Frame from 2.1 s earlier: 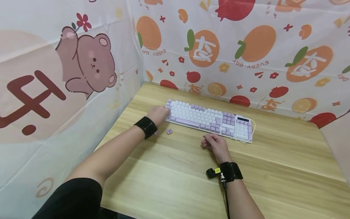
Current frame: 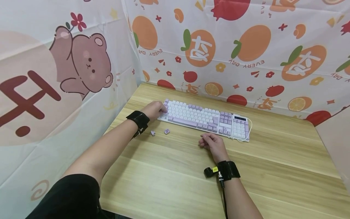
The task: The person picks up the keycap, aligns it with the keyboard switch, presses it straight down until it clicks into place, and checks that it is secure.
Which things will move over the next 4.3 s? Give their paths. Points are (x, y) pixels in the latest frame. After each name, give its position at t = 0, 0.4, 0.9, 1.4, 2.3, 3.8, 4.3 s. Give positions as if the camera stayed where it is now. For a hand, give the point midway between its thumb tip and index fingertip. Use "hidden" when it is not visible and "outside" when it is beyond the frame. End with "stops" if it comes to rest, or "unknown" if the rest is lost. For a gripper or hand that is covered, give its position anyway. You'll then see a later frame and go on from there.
long purple Shift keycap: (164, 112) (164, 112) (164, 113) (164, 113) (186, 142) (181, 149) (193, 139)
left hand: (156, 113) (157, 113) (156, 113) (155, 113) (176, 138) (164, 119) (182, 140)
right hand: (193, 136) (193, 137) (193, 136) (193, 137) (181, 133) (168, 151) (186, 139)

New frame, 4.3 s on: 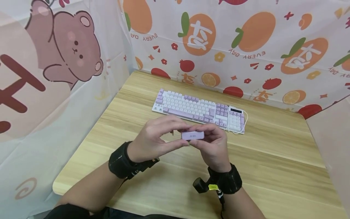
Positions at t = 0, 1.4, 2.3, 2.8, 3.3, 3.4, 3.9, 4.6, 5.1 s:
long purple Shift keycap: (192, 136) (157, 103) stops
left hand: (181, 137) (147, 102) (147, 101) (146, 101) (146, 101) stops
right hand: (185, 135) (151, 105) (152, 106) (151, 106) (152, 106) (151, 106) (151, 107) stops

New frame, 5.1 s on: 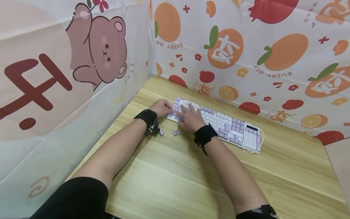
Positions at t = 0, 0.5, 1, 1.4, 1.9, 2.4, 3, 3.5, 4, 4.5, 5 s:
right hand: (168, 117) (170, 117) (169, 117) (170, 117) (171, 116) (185, 110) (181, 121) (173, 126) unknown

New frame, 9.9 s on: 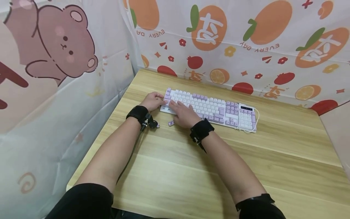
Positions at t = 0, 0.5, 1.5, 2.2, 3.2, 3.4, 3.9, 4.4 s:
long purple Shift keycap: (166, 105) (167, 103) (201, 132) (201, 133) (221, 115) stops
left hand: (156, 100) (156, 99) (192, 121) (191, 120) (209, 112) (211, 111) (210, 113) (208, 113)
right hand: (163, 110) (206, 110) (207, 115) (203, 110) (216, 116) stops

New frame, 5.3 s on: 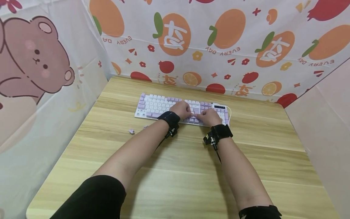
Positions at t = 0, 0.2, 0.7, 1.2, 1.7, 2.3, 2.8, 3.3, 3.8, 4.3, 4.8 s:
shorter purple Shift keycap: hidden hidden hidden hidden hidden (201, 116) (173, 126) (162, 124) (156, 122) (140, 108) (141, 110)
left hand: (181, 116) (181, 116) (181, 116) (181, 115) (182, 116) (174, 116) (166, 127) (150, 124) (144, 122) (127, 107) (128, 109)
right hand: (190, 119) (190, 118) (191, 118) (191, 118) (192, 119) (189, 116) (163, 127) (153, 127) (146, 124) (134, 110) (134, 111)

